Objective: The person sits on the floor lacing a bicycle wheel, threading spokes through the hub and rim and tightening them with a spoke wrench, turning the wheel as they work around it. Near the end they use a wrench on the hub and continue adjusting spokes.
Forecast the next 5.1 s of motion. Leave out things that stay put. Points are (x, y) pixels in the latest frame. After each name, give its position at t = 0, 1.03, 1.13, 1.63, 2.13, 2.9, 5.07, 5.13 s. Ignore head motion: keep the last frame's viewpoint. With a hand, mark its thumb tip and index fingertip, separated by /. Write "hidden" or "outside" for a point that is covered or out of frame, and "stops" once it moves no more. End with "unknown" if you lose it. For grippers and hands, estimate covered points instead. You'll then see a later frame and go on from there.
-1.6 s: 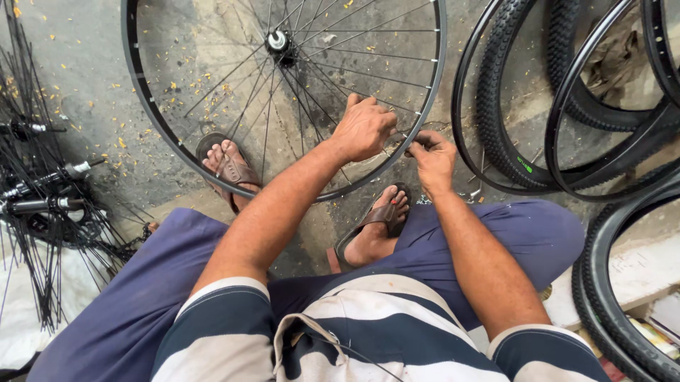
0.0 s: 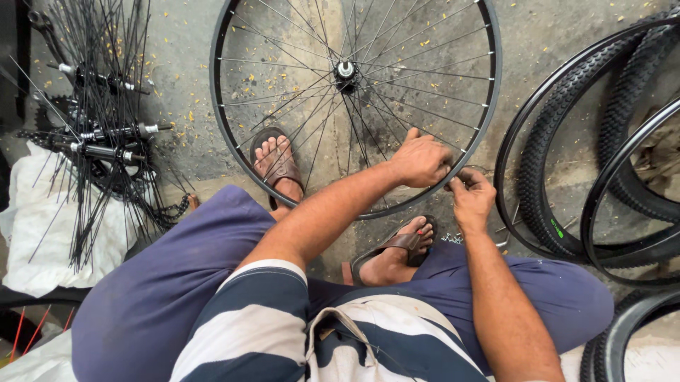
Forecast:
black spoked bicycle wheel: (351, 76) (354, 109) (353, 111) (358, 65) (362, 67) (361, 77) (344, 86) (345, 86)
right hand: (451, 176)/(453, 171) (456, 165)/(459, 161) (456, 164)/(459, 161) (456, 160)/(460, 159) (464, 163)/(467, 158) (463, 171)/(467, 165) (451, 176)/(451, 170) (452, 176)/(451, 170)

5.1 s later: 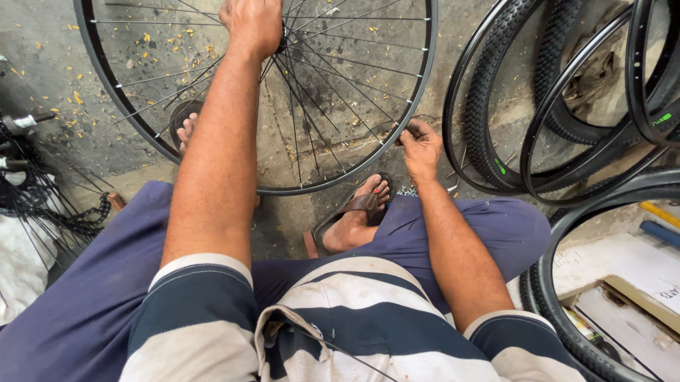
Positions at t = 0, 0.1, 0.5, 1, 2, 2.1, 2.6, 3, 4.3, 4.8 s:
black spoked bicycle wheel: (271, 37) (272, 38) (271, 39) (272, 35) (267, 27) (266, 24) (269, 28) stops
right hand: (401, 129)/(400, 123) (402, 129)/(401, 123) (401, 130)/(401, 123) (399, 129)/(397, 124) (391, 125)/(396, 115) (397, 123)/(399, 112) (398, 121)/(399, 109) (398, 120)/(398, 109) (392, 123)/(387, 127) (394, 122)/(388, 125)

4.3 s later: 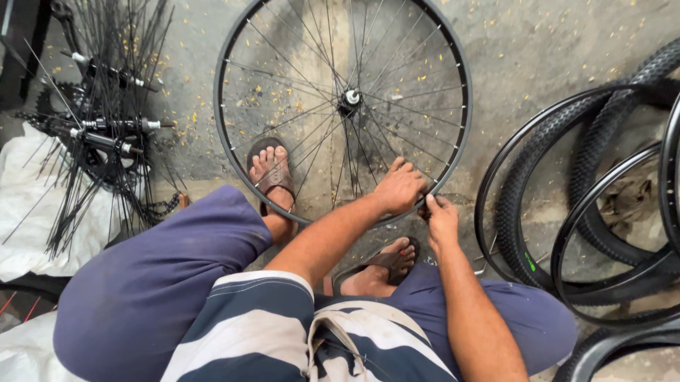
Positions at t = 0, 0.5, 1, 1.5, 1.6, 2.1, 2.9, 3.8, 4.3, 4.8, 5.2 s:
left hand: (418, 194)/(418, 191) (424, 194)/(420, 190) (411, 183)/(404, 178) (415, 184)/(408, 182) (415, 183)/(409, 182) (421, 195)/(423, 190) (427, 191)/(418, 188) (367, 138)/(359, 129) (366, 109)/(344, 107) (342, 148)/(338, 145) (327, 183)/(325, 172)
right hand: (429, 196)/(423, 199) (430, 195)/(425, 197) (423, 198)/(417, 202) (431, 194)/(417, 197) (431, 193)/(418, 197) (432, 194)/(419, 201) (431, 191)/(419, 199) (418, 187)/(415, 195) (418, 186)/(415, 194) (415, 178)/(416, 189) (403, 179)/(422, 178)

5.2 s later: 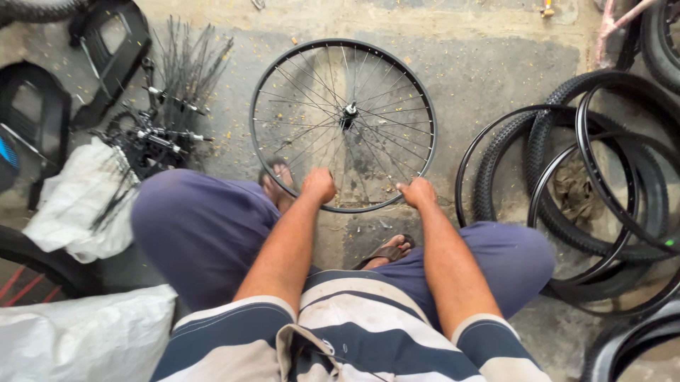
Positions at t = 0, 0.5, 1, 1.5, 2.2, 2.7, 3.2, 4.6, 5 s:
black spoked bicycle wheel: (344, 121) (343, 122) (346, 123) (339, 139) (340, 142) (340, 144) (342, 143) (348, 141) (352, 145)
left hand: (332, 184)/(330, 178) (336, 184)/(337, 180) (338, 193)/(333, 187) (323, 192)/(318, 187) (323, 197)/(319, 189) (323, 200)/(320, 191) (322, 201)/(321, 191) (326, 201)/(326, 192) (327, 202)/(328, 192)
right hand: (394, 183)/(409, 185) (375, 183)/(381, 190) (406, 126)/(407, 130) (428, 140)/(440, 131) (428, 137)/(437, 128) (425, 113)/(428, 105) (421, 99)/(422, 91) (397, 64)/(393, 57) (399, 64)/(396, 60)

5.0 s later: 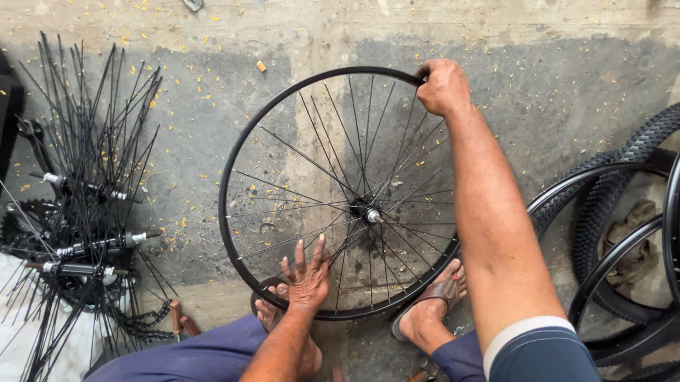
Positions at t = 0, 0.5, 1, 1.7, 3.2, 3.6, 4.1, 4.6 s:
black spoked bicycle wheel: (354, 202) (357, 200) (356, 199) (358, 198) (363, 183) (365, 190) stops
left hand: (325, 267)/(325, 251) (328, 266)/(327, 249) (327, 266)/(326, 249) (328, 264)/(327, 248) (359, 266)/(349, 244) (355, 271)/(344, 261) (364, 272)/(371, 274) (367, 264)/(373, 273)
right hand: (422, 87)/(417, 78) (422, 88)/(424, 79) (406, 82)/(401, 68) (380, 82)/(374, 58) (533, 357)/(536, 353) (477, 323)/(477, 313) (402, 284)/(402, 279) (358, 243)/(362, 243)

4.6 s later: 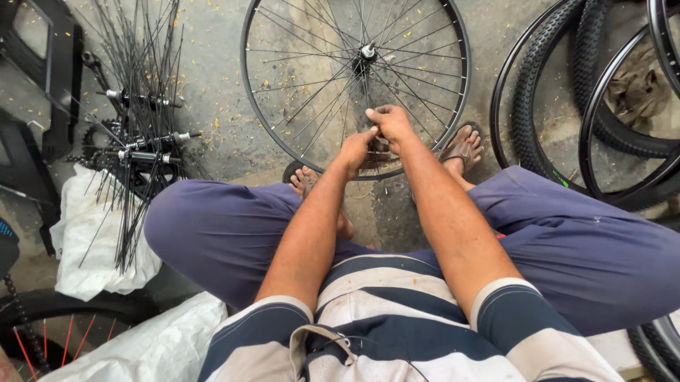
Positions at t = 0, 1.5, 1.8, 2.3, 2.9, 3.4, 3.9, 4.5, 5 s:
black spoked bicycle wheel: (359, 58) (354, 68) (350, 78) (350, 87) (358, 93) (363, 58) (364, 53) stops
left hand: (376, 129)/(383, 139) (413, 133)/(403, 130) (417, 148)/(404, 145) (423, 141)/(414, 140) (432, 142)/(423, 139) (436, 141)/(425, 139) (436, 139)/(426, 138) stops
right hand: (363, 106)/(368, 109) (410, 194)/(401, 189) (441, 181)/(439, 181) (439, 180)/(436, 174) (443, 161)/(457, 156) (442, 163)/(452, 160) (444, 156)/(455, 152) (444, 154)/(443, 145) (443, 152)/(444, 145)

